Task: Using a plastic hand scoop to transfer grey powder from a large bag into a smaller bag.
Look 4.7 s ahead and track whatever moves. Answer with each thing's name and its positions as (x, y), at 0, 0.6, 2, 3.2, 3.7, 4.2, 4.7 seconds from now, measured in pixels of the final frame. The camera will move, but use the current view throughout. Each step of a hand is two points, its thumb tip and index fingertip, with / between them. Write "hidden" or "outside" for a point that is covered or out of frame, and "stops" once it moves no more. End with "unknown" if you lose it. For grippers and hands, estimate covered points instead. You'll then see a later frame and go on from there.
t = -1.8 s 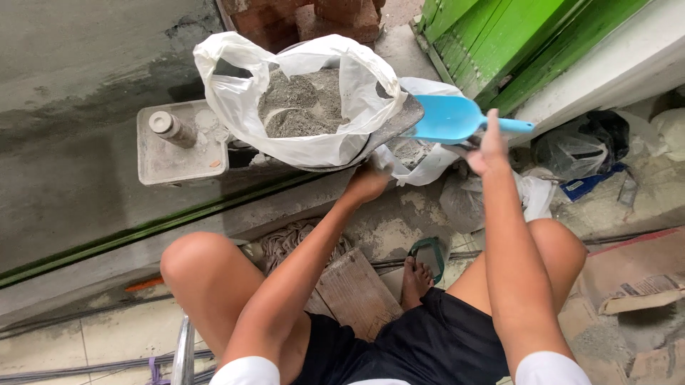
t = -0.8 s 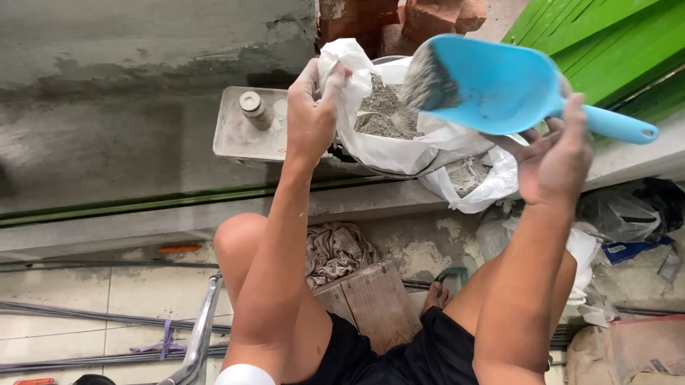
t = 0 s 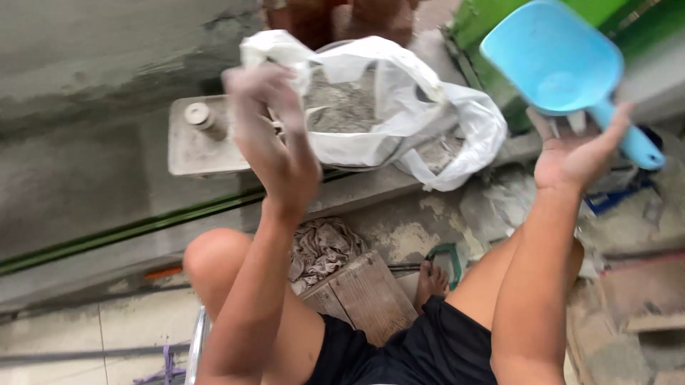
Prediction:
blue plastic hand scoop: (562, 70) (468, 132) (444, 110) (486, 131) (569, 77) (472, 63) (389, 100)
translucent white handled bag of grey powder: (348, 105) (348, 105) (348, 105) (348, 105) (348, 105) (348, 105) (336, 119)
white plastic supply bag of grey powder: (452, 139) (449, 137) (454, 131) (440, 140) (452, 141) (438, 167) (438, 167)
left hand: (280, 92)/(292, 96) (417, 157)/(395, 160) (420, 160)/(409, 174) (422, 165)/(409, 161) (469, 194)/(460, 161) (282, 39)/outside (263, 67)/(286, 59)
right hand: (625, 111)/(609, 89) (477, 131)/(480, 121) (452, 114)/(453, 105) (533, 142)/(514, 134) (662, 99)/(621, 87) (585, 60)/(518, 54) (423, 91)/(406, 77)

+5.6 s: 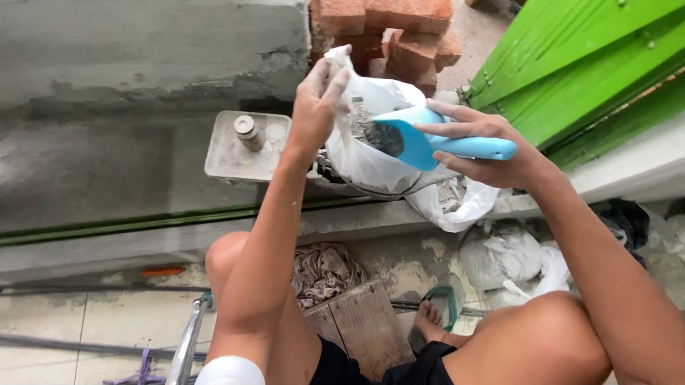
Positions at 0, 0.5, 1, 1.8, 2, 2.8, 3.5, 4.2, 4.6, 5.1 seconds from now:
blue plastic hand scoop: (428, 138) (402, 132) (424, 118) (400, 131) (413, 119) (406, 121) (409, 107) (591, 110) (503, 173) (475, 167)
white plastic supply bag of grey powder: (454, 195) (454, 195) (454, 195) (454, 195) (454, 195) (454, 195) (454, 195) (454, 195) (454, 195) (458, 177)
left hand: (347, 72)/(351, 47) (344, 70)/(361, 67) (328, 59)/(347, 85) (331, 64)/(348, 63) (334, 65)/(351, 61) (341, 65)/(357, 62) (335, 67)/(342, 87) (467, 172)/(476, 185) (449, 218)/(433, 228) (426, 196)/(409, 194)
right hand: (439, 159)/(417, 133) (417, 160)/(389, 151) (428, 135)/(412, 116) (413, 157)/(392, 144) (429, 147)/(408, 129) (416, 145)/(402, 134) (417, 130)/(404, 114) (664, 104)/(650, 106) (528, 175)/(526, 169) (490, 165)/(494, 160)

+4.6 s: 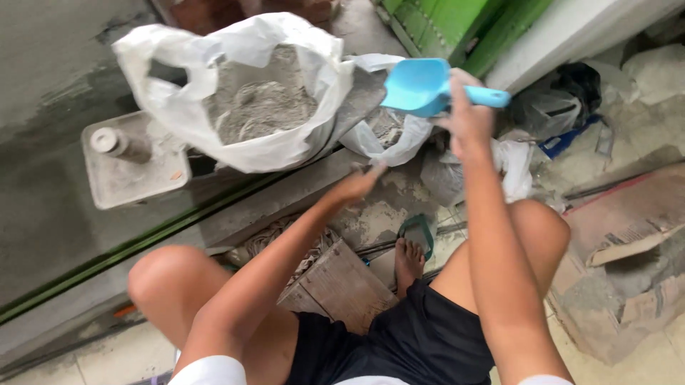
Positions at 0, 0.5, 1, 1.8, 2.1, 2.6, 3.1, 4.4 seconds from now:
blue plastic hand scoop: (428, 88) (404, 86) (381, 85) (388, 108) (389, 106) (436, 80) outside (288, 96)
white plastic supply bag of grey powder: (385, 120) (386, 107) (400, 92) (404, 85) (397, 94) (391, 120) (321, 178) (321, 178)
left hand: (385, 159)/(379, 171) (363, 137)/(347, 140) (380, 133)/(376, 149) (394, 120)/(388, 136) (381, 120)/(377, 143) (367, 145)/(367, 134) (378, 185)/(376, 184) (166, 59)/(176, 71)
right hand: (453, 82)/(451, 73) (418, 78)/(422, 71) (388, 86)/(389, 77) (396, 103)/(389, 99) (415, 96)/(405, 92) (484, 83)/(469, 79) outside (318, 127)/(301, 98)

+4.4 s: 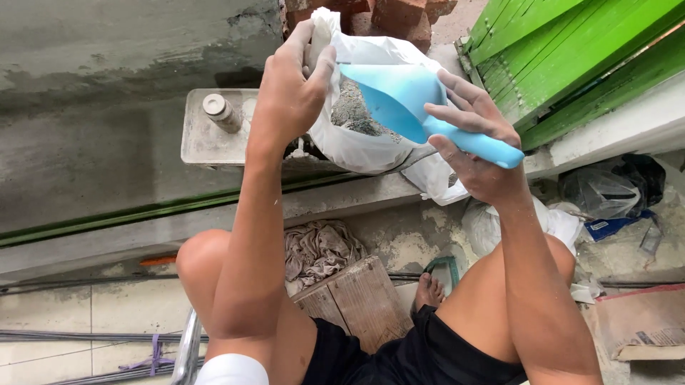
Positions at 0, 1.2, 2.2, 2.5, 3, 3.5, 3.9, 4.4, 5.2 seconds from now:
blue plastic hand scoop: (417, 105) (473, 147) (468, 100) (447, 109) (453, 124) (481, 132) (469, 140) (494, 108) (528, 138)
white plastic supply bag of grey powder: (441, 176) (450, 148) (462, 126) (461, 134) (455, 131) (470, 145) (461, 143) (462, 139) (485, 143)
left hand: (330, 48)/(330, 60) (444, 179)/(416, 187) (478, 179)/(473, 188) (463, 181)/(461, 189) (449, 170)/(454, 173) (467, 152)/(442, 172) (426, 155)/(409, 156) (435, 148)/(430, 150) (439, 153)/(442, 154)
right hand: (434, 137)/(429, 109) (501, 137)/(501, 138) (490, 100)/(487, 96) (457, 111)/(456, 103) (469, 116)/(468, 128) (501, 125)/(505, 118) (491, 133)/(488, 154) (533, 99)/(524, 109) (520, 137)/(525, 125)

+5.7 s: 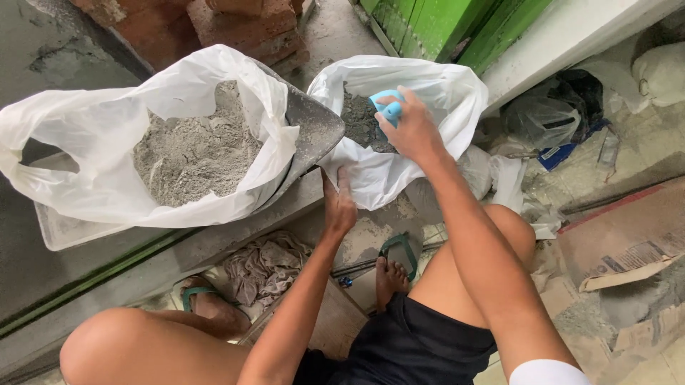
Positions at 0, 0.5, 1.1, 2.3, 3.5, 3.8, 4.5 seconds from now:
blue plastic hand scoop: (387, 107) (358, 109) (346, 105) (361, 110) (349, 64) (238, 118) (186, 161)
translucent white handled bag of grey powder: (171, 144) (171, 144) (171, 144) (171, 144) (171, 144) (181, 166) (182, 169)
white plastic supply bag of grey powder: (396, 126) (395, 125) (386, 122) (383, 124) (359, 158) stops
left hand: (342, 174)/(328, 152) (343, 174)/(332, 153) (332, 170)/(325, 151) (331, 161)/(321, 147) (67, 119)/outside (84, 147)/(95, 174) (22, 140)/(33, 96)
right hand: (380, 115)/(377, 101) (350, 122)/(346, 110) (338, 105)/(341, 95) (390, 104)/(384, 102) (463, 107)/(433, 83) (343, 139)/(330, 123) (227, 177)/(232, 148)

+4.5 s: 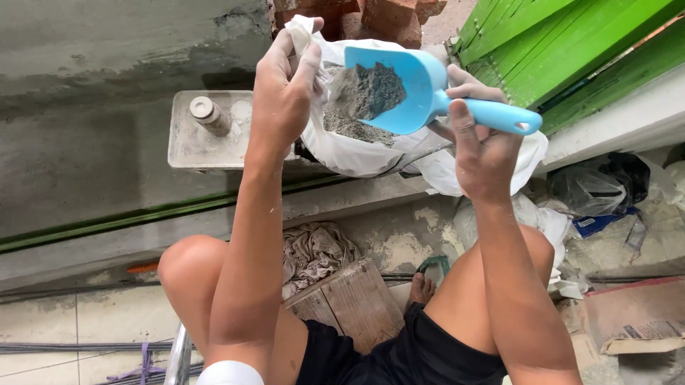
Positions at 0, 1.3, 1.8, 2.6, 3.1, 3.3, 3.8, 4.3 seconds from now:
blue plastic hand scoop: (417, 92) (539, 141) (483, 139) (452, 127) (459, 121) (468, 122) (452, 130) (460, 117)
translucent white handled bag of grey powder: (359, 112) (344, 98) stops
white plastic supply bag of grey powder: (476, 155) (476, 155) (468, 135) (487, 131) stops
left hand: (316, 45)/(323, 22) (483, 158)/(485, 163) (431, 169)/(423, 174) (448, 176)/(447, 196) (452, 173)/(452, 188) (452, 172)/(452, 186) (456, 168)/(447, 171) (448, 180)/(443, 184)
right hand: (455, 106)/(452, 93) (593, 149)/(585, 147) (490, 128)/(492, 128) (444, 137)/(439, 123) (455, 127)/(451, 115) (473, 116)/(473, 105) (458, 121)/(462, 116) (471, 114)/(479, 105)

